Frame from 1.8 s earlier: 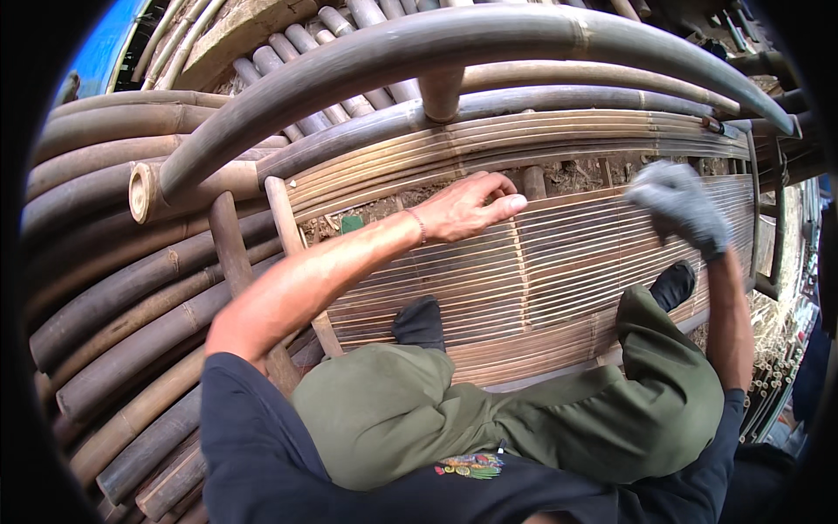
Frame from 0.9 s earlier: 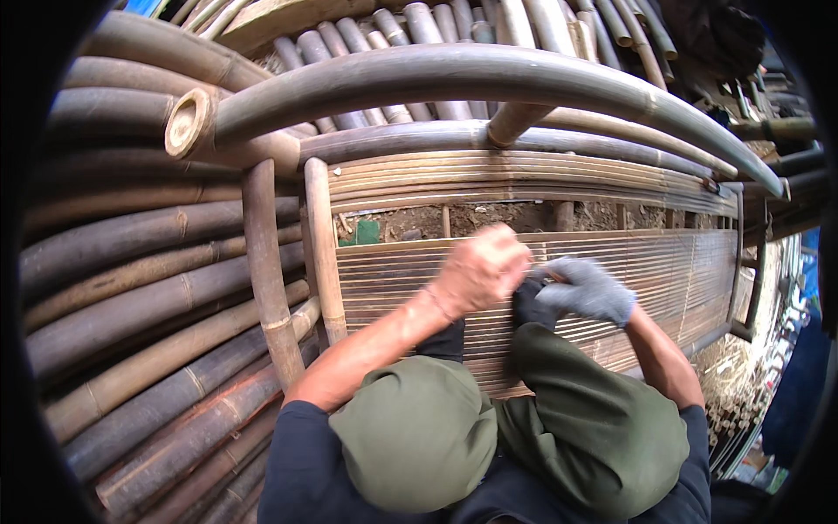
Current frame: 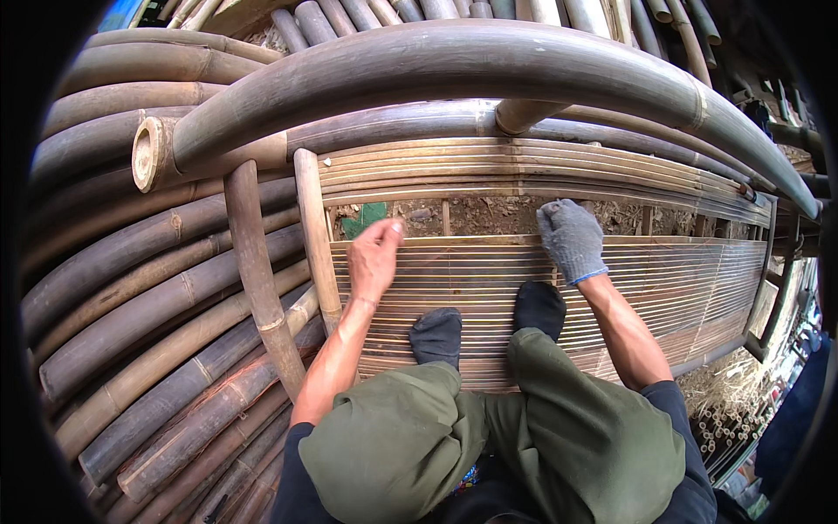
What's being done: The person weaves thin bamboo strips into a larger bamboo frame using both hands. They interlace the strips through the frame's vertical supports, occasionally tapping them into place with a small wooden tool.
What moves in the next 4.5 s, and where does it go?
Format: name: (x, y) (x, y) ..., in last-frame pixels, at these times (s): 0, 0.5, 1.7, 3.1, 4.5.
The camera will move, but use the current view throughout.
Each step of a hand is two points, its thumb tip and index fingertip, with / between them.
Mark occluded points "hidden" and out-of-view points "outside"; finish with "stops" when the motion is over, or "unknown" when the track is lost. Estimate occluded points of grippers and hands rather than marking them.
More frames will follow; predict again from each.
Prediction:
long flat bamboo slat: hidden hidden (524, 193) (527, 192) (576, 223)
thin reddish binding strip: hidden (438, 218) hidden (583, 290) (498, 263)
left hand: (401, 227)/(401, 225) (441, 225)/(438, 224) (426, 268)/(409, 286) (391, 225)/(384, 205) (466, 254)/(475, 229)
right hand: (544, 213)/(548, 218) (459, 232)/(456, 233) (637, 303)/(641, 295) (655, 278)/(651, 280) (521, 278)/(532, 273)

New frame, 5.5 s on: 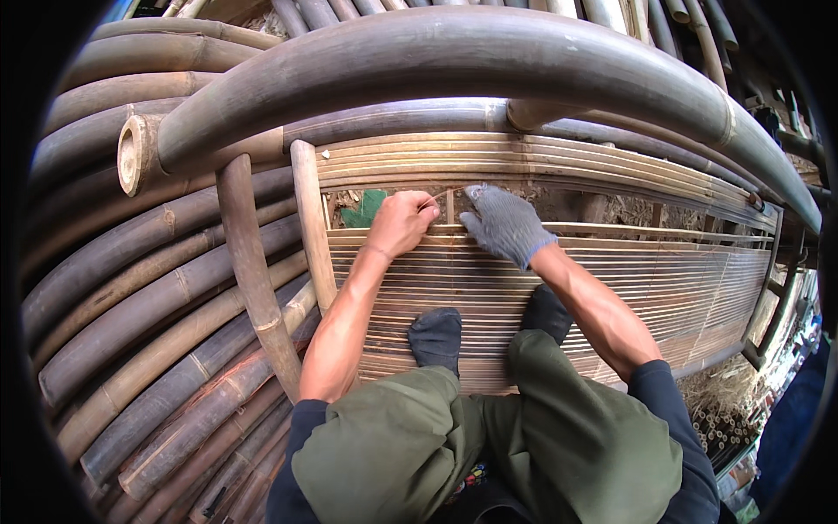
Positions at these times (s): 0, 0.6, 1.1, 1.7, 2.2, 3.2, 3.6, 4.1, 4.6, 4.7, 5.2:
long flat bamboo slat: (576, 227) (583, 226) (590, 234) (576, 231) (577, 234) (665, 251) (665, 235) (685, 242) stops
thin reddish binding strip: (448, 191) (511, 268) (489, 244) (460, 224) hidden hidden hidden hidden hidden hidden hidden
thin reddish binding strip: hidden hidden hidden hidden hidden hidden (664, 232) (657, 209) (620, 218) (626, 212) (662, 288)
left hand: (440, 212)/(433, 214) (448, 223)/(445, 222) (446, 224)/(447, 217) (451, 222)/(451, 225) (452, 229)/(452, 229) (515, 233)/(525, 219) (642, 253)/(660, 238) (632, 219)/(623, 217) (625, 225)/(614, 223) (634, 223)/(622, 220) (646, 237)/(636, 225)
right hand: (466, 221)/(468, 206) (636, 439)/(641, 435) (508, 283)/(532, 264) (518, 189)/(520, 198) (510, 281)/(518, 287) (685, 270)/(691, 259) (658, 260)/(659, 256) (726, 243)/(724, 248) (633, 228)/(626, 225) (644, 226)/(640, 221) (668, 341)/(669, 346)

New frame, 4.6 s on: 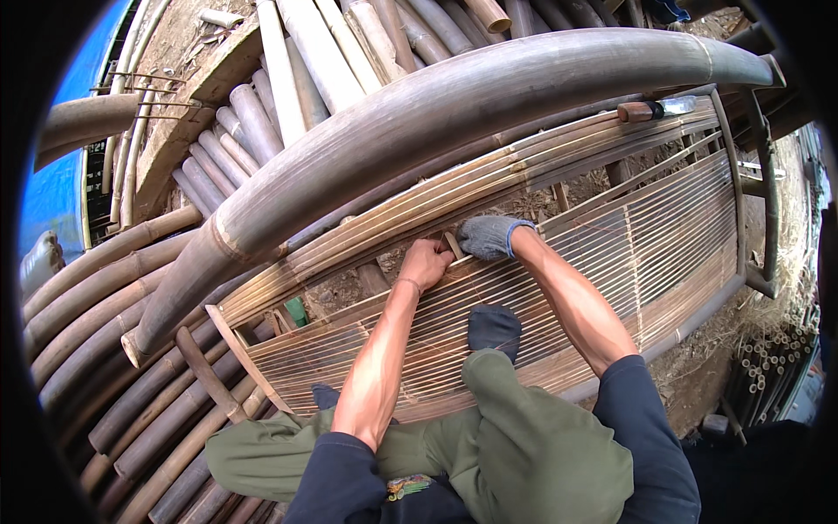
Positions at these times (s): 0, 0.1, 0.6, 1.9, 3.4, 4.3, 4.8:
long flat bamboo slat: (462, 262) (462, 262) (462, 262) (475, 255) (522, 220) (516, 228) (513, 228)
thin reddish binding strip: (448, 246) (438, 243) (505, 303) hidden (568, 233) (565, 254) (546, 250)
left hand: (445, 255)/(441, 255) (442, 254)/(435, 254) (449, 266)/(442, 255) (456, 264)/(455, 266) (535, 224)/(529, 219) (523, 213)/(524, 212) (540, 208)/(531, 208)
right hand: (463, 249)/(462, 247) (462, 246)/(464, 240) (562, 348)/(570, 350) (515, 218)/(519, 236) (668, 160)/(667, 154) (676, 195)/(670, 202) (561, 203)/(553, 193)

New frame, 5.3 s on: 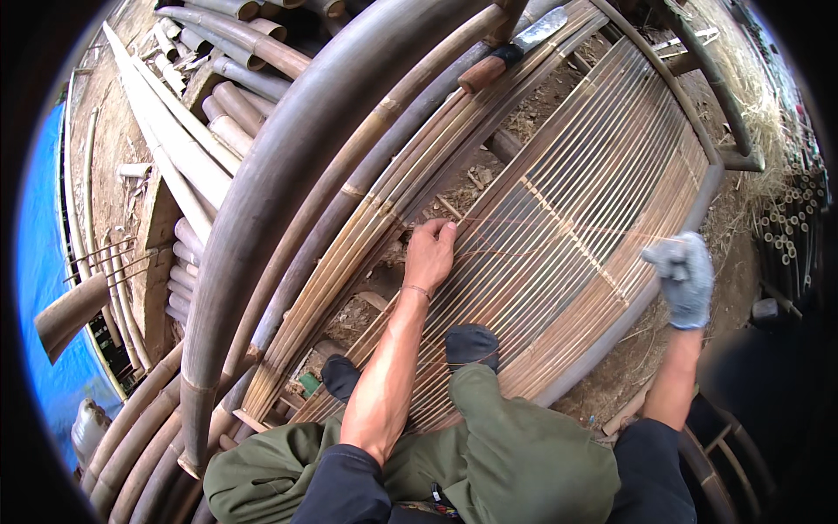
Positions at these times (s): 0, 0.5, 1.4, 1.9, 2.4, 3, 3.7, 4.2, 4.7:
thin reddish binding strip: (543, 229) (480, 221) (487, 255) (525, 226) hidden hidden hidden hidden hidden
thin reddish binding strip: hidden hidden hidden hidden hidden outside (309, 509) (263, 490) (201, 452)
left hand: (453, 222)/(451, 221) (463, 230)/(460, 228) (467, 230)/(464, 227) (462, 232)/(452, 221) (289, 450)/(292, 445) outside (334, 500)/(333, 502) (279, 443)/(286, 431) outside/(177, 523)
right hand: (675, 238)/(666, 260) (503, 233)/(508, 208) (517, 302)/(505, 294) (563, 240)/(566, 240) (486, 243)/(482, 222) (350, 396)/(344, 373) (355, 391)/(352, 364) (281, 376)/(277, 330) (251, 408)/(264, 389)

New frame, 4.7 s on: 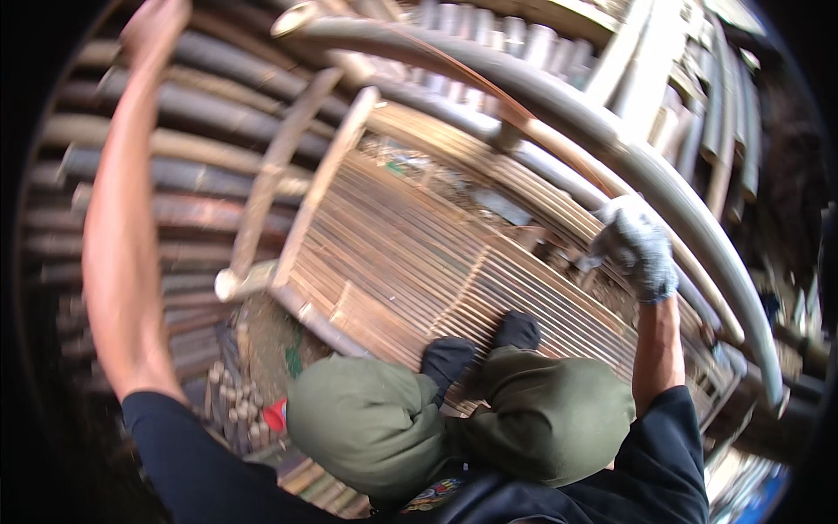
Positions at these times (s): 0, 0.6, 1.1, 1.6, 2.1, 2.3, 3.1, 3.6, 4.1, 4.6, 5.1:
thin reddish binding strip: (478, 81) hidden hidden hidden hidden (713, 420) (697, 381) (711, 423) (692, 399) (685, 404) hidden
left hand: (195, 6)/(193, 1) (579, 80)/(556, 61) (542, 58)/(539, 49) (522, 40)/(508, 32) (690, 419)/(705, 418) (703, 384)/(707, 382) (695, 381)/(691, 379) (688, 377)/(678, 376) (686, 376)/(680, 371) (685, 378)/(677, 377) (688, 375)/(692, 370)
right hand: (599, 213)/(585, 213) (499, 318)/(502, 283) (689, 414)/(690, 409) (680, 424)/(690, 420) (680, 434)/(678, 430) (720, 447)/(720, 443) (698, 388)/(701, 379) (720, 460)/(712, 466) (691, 420)/(684, 424) (673, 428)/(673, 426) (668, 439)/(668, 436)

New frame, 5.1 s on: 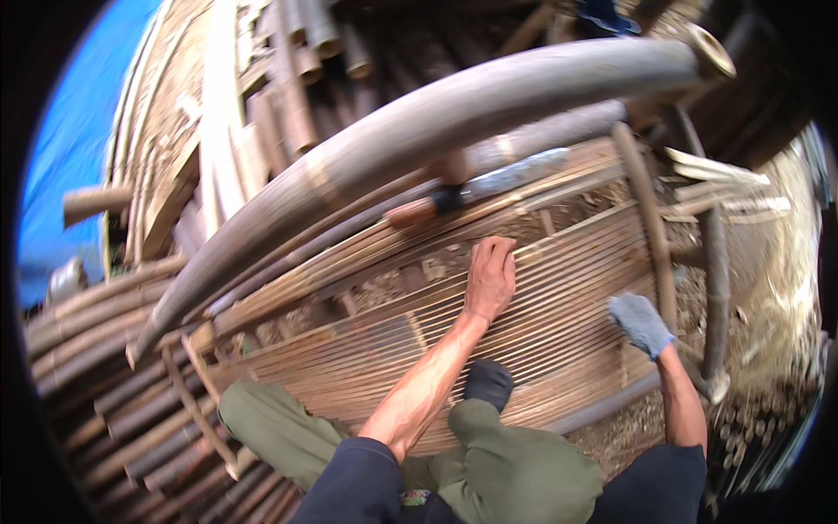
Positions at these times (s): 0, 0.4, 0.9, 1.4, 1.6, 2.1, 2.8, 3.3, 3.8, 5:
long flat bamboo slat: (360, 271) (314, 302) (315, 319) (346, 323) (370, 308) stops
thin reddish binding strip: hidden hidden hidden hidden hidden (531, 210) (539, 219) (553, 237) (586, 240) (541, 255)
left hand: (504, 254)/(506, 241) (384, 277)/(383, 270) (417, 287)/(404, 280) (428, 301)/(416, 265) (582, 290)/(589, 236) (515, 231)/(515, 229) (529, 225)/(522, 226) (544, 236)/(542, 237) (532, 237)/(526, 230) (535, 241)/(534, 239)
right hand: (614, 314)/(612, 309) (610, 240)/(612, 237) (616, 214)/(614, 200) (670, 276)/(661, 265) (676, 362)/(679, 350) (564, 207)/(565, 211) (549, 223)/(547, 221) (565, 245)/(567, 241) (630, 257)/(626, 263) (536, 296)/(535, 291)

